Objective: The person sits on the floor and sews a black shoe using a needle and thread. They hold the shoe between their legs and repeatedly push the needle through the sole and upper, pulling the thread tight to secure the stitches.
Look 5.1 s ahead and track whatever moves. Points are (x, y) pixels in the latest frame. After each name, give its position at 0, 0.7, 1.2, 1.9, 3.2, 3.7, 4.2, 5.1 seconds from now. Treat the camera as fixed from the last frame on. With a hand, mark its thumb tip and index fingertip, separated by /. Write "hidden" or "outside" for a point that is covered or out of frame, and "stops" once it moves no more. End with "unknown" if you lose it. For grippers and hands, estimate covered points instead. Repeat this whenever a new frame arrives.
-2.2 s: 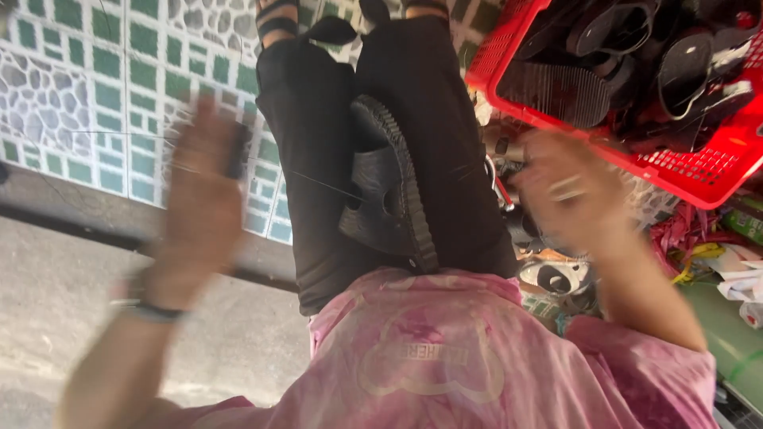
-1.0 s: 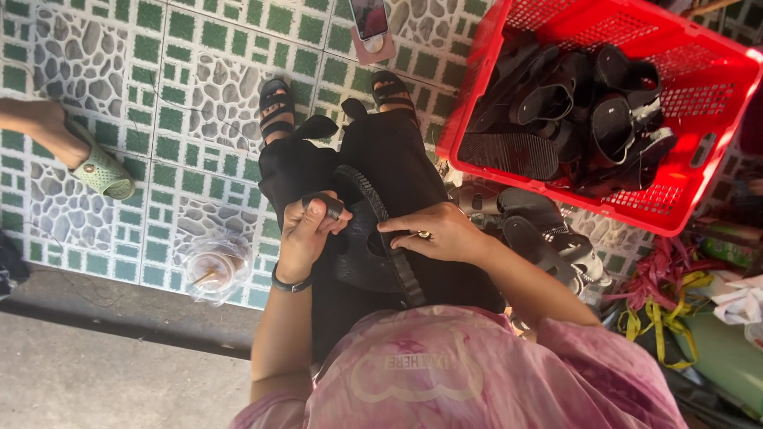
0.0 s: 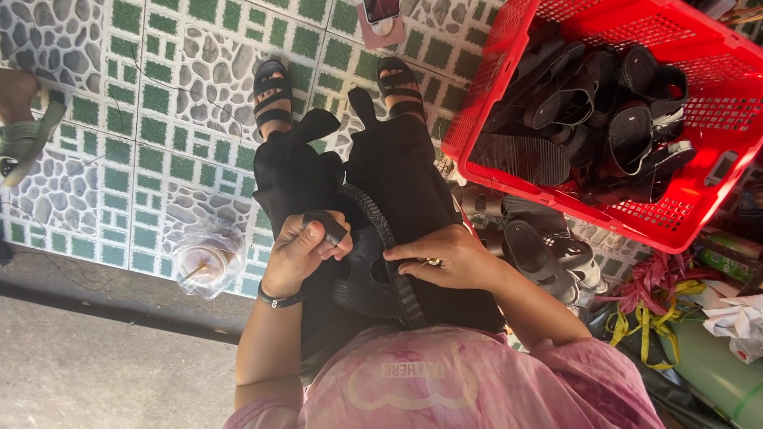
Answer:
sewing awl needle: (429, 262) (429, 263) (448, 274) (459, 293) (400, 273) (396, 277) (393, 285) (386, 301)
thin dark thread: hidden hidden hidden (305, 291) (296, 281) (295, 275) (303, 275) hidden
left hand: (317, 223)/(350, 248) (316, 223)/(349, 249) (343, 260)/(366, 252) (156, 290)/(131, 302) (381, 284)/(362, 293) (361, 278)/(363, 279) (383, 292)/(372, 277) (370, 330)/(358, 285)
right hand: (399, 268)/(384, 257) (400, 266)/(383, 254) (419, 277)/(398, 274) (473, 300)/(468, 293) (413, 278)/(398, 271) (402, 286)/(395, 270) (432, 286)/(400, 277) (389, 302)/(382, 300)

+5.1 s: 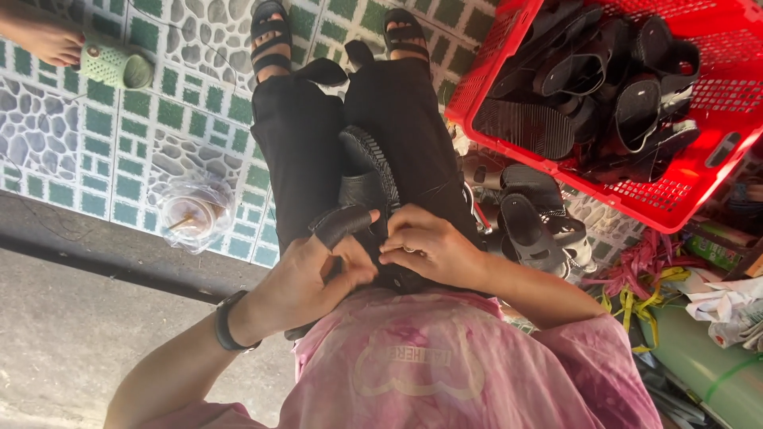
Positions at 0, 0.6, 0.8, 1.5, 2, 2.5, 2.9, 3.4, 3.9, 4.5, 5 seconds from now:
sewing awl needle: (389, 248) (420, 220) (415, 245) (406, 238) (406, 230) (407, 224) (404, 223) (400, 222) (397, 221) (388, 221) (382, 220)
thin dark thread: hidden hidden (339, 230) (297, 209) (299, 201) (309, 229) (293, 228) (299, 226) hidden hidden hidden
left hand: (373, 272)/(362, 223) (333, 220)/(306, 233) (345, 255)/(360, 273) (181, 196)/(155, 200) (395, 249)/(388, 203) (278, 258)/(258, 255) (365, 236)/(356, 262) (387, 234)/(366, 247) (370, 224)/(364, 210) (365, 237)/(357, 209) (371, 230)/(355, 201)
right hand: (392, 249)/(384, 247) (422, 232)/(419, 200) (405, 215)/(390, 206) (424, 232)/(412, 229) (437, 224)/(402, 216) (419, 226)/(405, 212) (419, 229)/(397, 216) (422, 227)/(400, 211) (415, 227)/(399, 212) (416, 223)/(379, 211) (410, 225)/(378, 206)

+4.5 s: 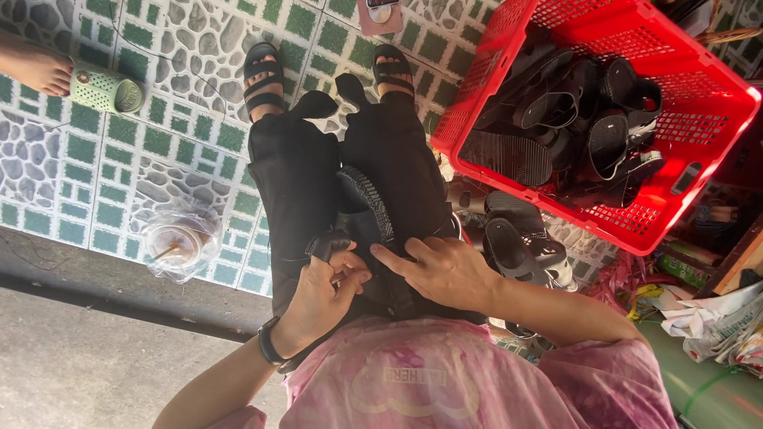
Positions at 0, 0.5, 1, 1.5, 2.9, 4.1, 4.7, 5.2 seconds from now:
sewing awl needle: (384, 256) (378, 256) (389, 258) (389, 259) (391, 258) hidden (447, 280) (432, 276)
thin dark thread: hidden hidden hidden hidden (299, 266) (299, 255) (321, 260) (340, 264)
left hand: (361, 272)/(354, 246) (367, 265)/(352, 238) (369, 275)/(359, 245) (370, 269)/(352, 234) (380, 284)/(374, 271) (385, 278)/(376, 243) (352, 275)/(346, 248) (323, 259)/(289, 267)
right hand: (411, 259)/(376, 249) (405, 260)/(374, 243) (404, 259)/(390, 248) (405, 262)/(392, 250) (405, 266)/(391, 254) (487, 278)/(452, 255) (426, 295)/(423, 292) (451, 259)/(447, 261)

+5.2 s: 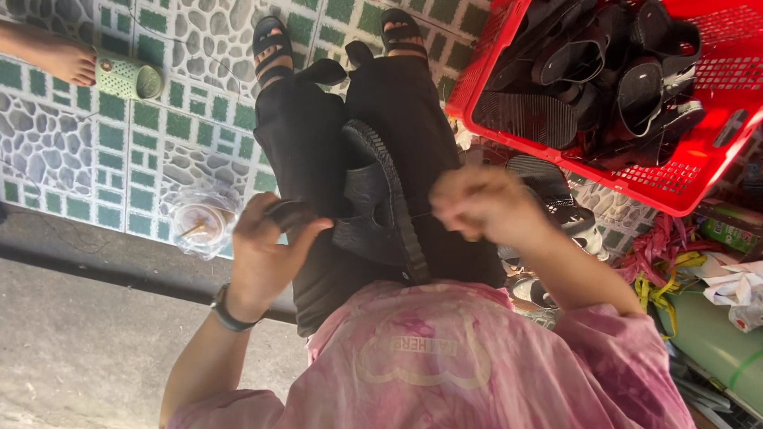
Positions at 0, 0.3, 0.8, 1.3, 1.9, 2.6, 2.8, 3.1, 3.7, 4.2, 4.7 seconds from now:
black slide sandal: (379, 205) (379, 205) (379, 205) (379, 205) (379, 205) (379, 205) (379, 205) (379, 205) (386, 193) stops
sewing awl needle: (439, 227) (429, 226) (414, 223) (417, 217) (429, 181) (512, 178) (467, 199) (425, 203) (400, 203) stops
thin dark thread: (346, 218) (321, 208) (341, 212) hidden hidden (295, 202) (307, 210) (305, 207) (299, 195) (296, 192) (304, 192)
left hand: (328, 213)/(296, 222) (159, 185)/(119, 155) (358, 230)/(362, 247) (385, 149)/(389, 180) (373, 132)/(382, 142) (116, 195)/(91, 185) (199, 224)/(160, 220) (351, 211)/(358, 194) (391, 216)/(369, 198) (392, 215)/(370, 196) (378, 220)/(384, 207)
right hand: (459, 210)/(455, 213) (702, 123)/(689, 131) (416, 212)/(406, 196) (406, 191)/(390, 168) (403, 184)/(396, 172) (492, 181)/(502, 169) (459, 201)/(454, 181) (439, 219)/(418, 191) (435, 201)/(398, 196) (423, 202)/(402, 197) (413, 209)/(400, 198)

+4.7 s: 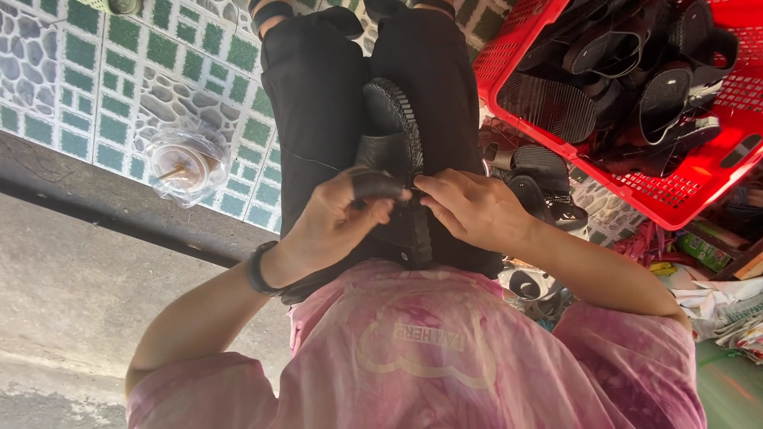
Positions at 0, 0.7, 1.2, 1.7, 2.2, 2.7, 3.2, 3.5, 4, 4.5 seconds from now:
sewing awl needle: (414, 188) (455, 198) (410, 209) outside (435, 213) (449, 193) (449, 199) (419, 186) (412, 178) (418, 191)
thin dark thread: (312, 161) (319, 170) (326, 173) (335, 176) (327, 172) (322, 170) (319, 168) (313, 169) (297, 172) (300, 181)
left hand: (393, 205)/(402, 192) (410, 210)/(404, 179) (375, 250)/(385, 201) (175, 119)/(155, 102) (379, 200)/(384, 227) (402, 180)/(379, 184) (131, 190)/(71, 191) (351, 221)/(341, 209) (405, 191)/(380, 178) (405, 221)/(393, 221)
right hand: (429, 196)/(417, 182) (475, 225)/(458, 195) (409, 207)/(397, 206) outside/(742, 97) (431, 178)/(406, 157) (418, 190)/(399, 176) (468, 203)/(461, 196) (455, 184)/(420, 181) (445, 184)/(415, 170) (426, 197)/(429, 188)

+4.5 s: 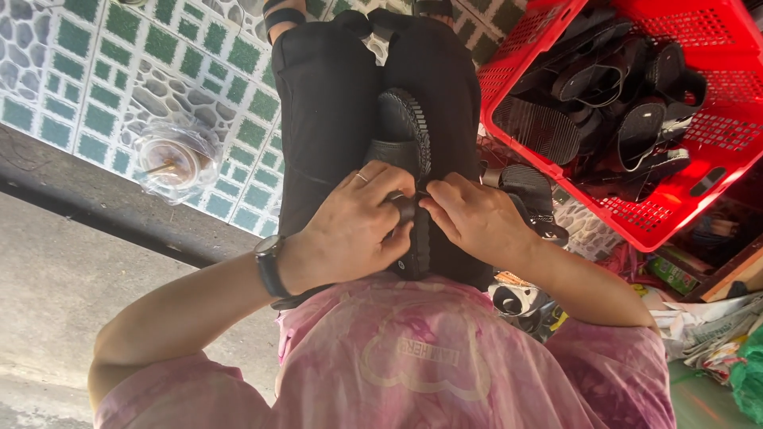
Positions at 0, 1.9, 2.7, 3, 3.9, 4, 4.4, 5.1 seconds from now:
sewing awl needle: (422, 194) hidden (437, 188) (445, 223) (415, 184) (420, 184) (421, 183) (414, 185)
thin dark thread: (308, 176) (328, 174) hidden hidden (304, 188) (305, 185) (311, 185) (322, 184)
left hand: (411, 221)/(399, 221) (145, 108)/(133, 81) (381, 100)/(382, 125) (288, 132)/(316, 148) (408, 186)/(383, 189) (404, 187)/(384, 193) (401, 218)/(389, 220) (392, 200)/(405, 192)

